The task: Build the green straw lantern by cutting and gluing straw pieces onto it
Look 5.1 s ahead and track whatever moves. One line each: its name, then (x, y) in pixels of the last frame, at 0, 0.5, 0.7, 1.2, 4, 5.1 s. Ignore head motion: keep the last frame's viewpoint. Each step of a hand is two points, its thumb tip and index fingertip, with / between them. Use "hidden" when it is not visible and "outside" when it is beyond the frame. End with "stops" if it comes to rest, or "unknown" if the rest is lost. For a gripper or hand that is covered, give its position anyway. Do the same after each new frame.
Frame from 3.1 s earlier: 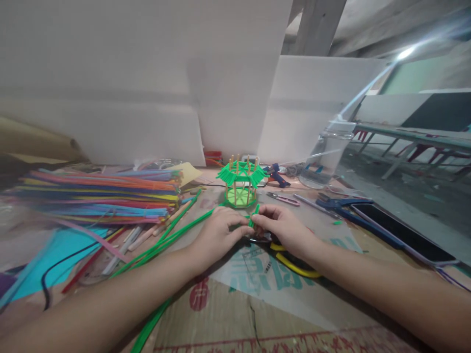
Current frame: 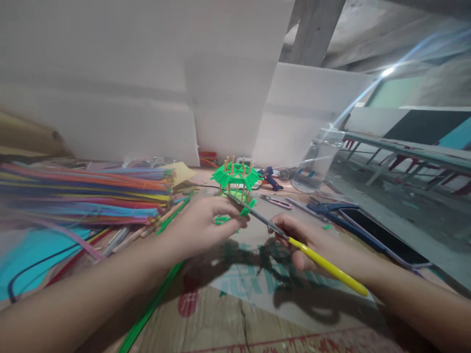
green straw lantern: (236, 180) (236, 180) (236, 180) (236, 180) (236, 180) (245, 185)
left hand: (243, 219)/(247, 228) (244, 220)/(247, 225) (246, 219)/(247, 225) (246, 220)/(246, 228) (224, 208)/(225, 210) (228, 195)/(224, 188)

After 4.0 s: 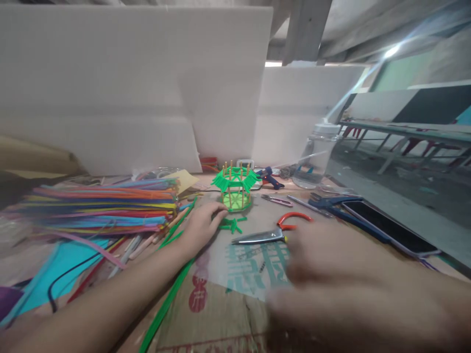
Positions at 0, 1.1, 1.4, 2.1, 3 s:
blue hot glue gun: (269, 176) (275, 172) (294, 161) (293, 192) (290, 197)
left hand: (225, 212)/(227, 213) (229, 199)/(225, 192) unknown
right hand: (314, 330)/(283, 309) (268, 180)/(271, 182) (282, 172)/(280, 170) (280, 201)/(279, 203) (274, 206)/(267, 194)

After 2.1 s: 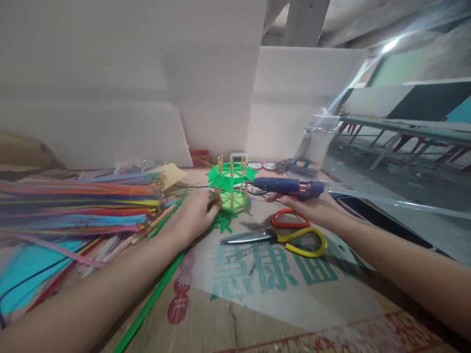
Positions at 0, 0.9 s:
right hand: (274, 198)/(273, 199) (267, 203)/(260, 189)

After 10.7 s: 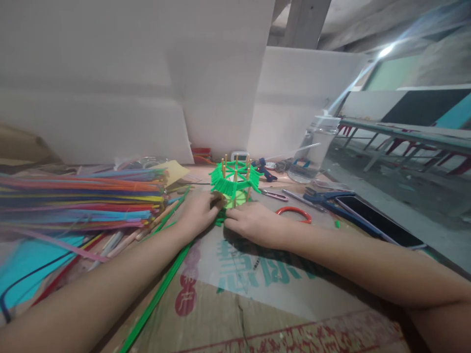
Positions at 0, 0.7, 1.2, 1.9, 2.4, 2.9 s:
short green straw piece: hidden (250, 192) (244, 192) (241, 190) stops
right hand: (230, 225)/(232, 226) (248, 194)/(249, 204) (243, 195)/(243, 206) (239, 191)/(240, 206) (247, 199)/(246, 187) (242, 196)/(241, 184)

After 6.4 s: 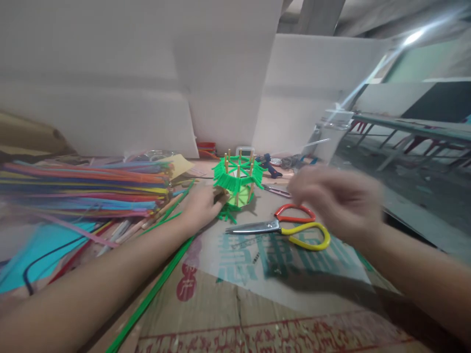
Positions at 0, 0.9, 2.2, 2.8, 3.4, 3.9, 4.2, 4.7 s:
blue hot glue gun: (267, 163) (272, 162) (288, 190) (284, 193) (280, 197) (281, 198) (282, 197) (282, 195)

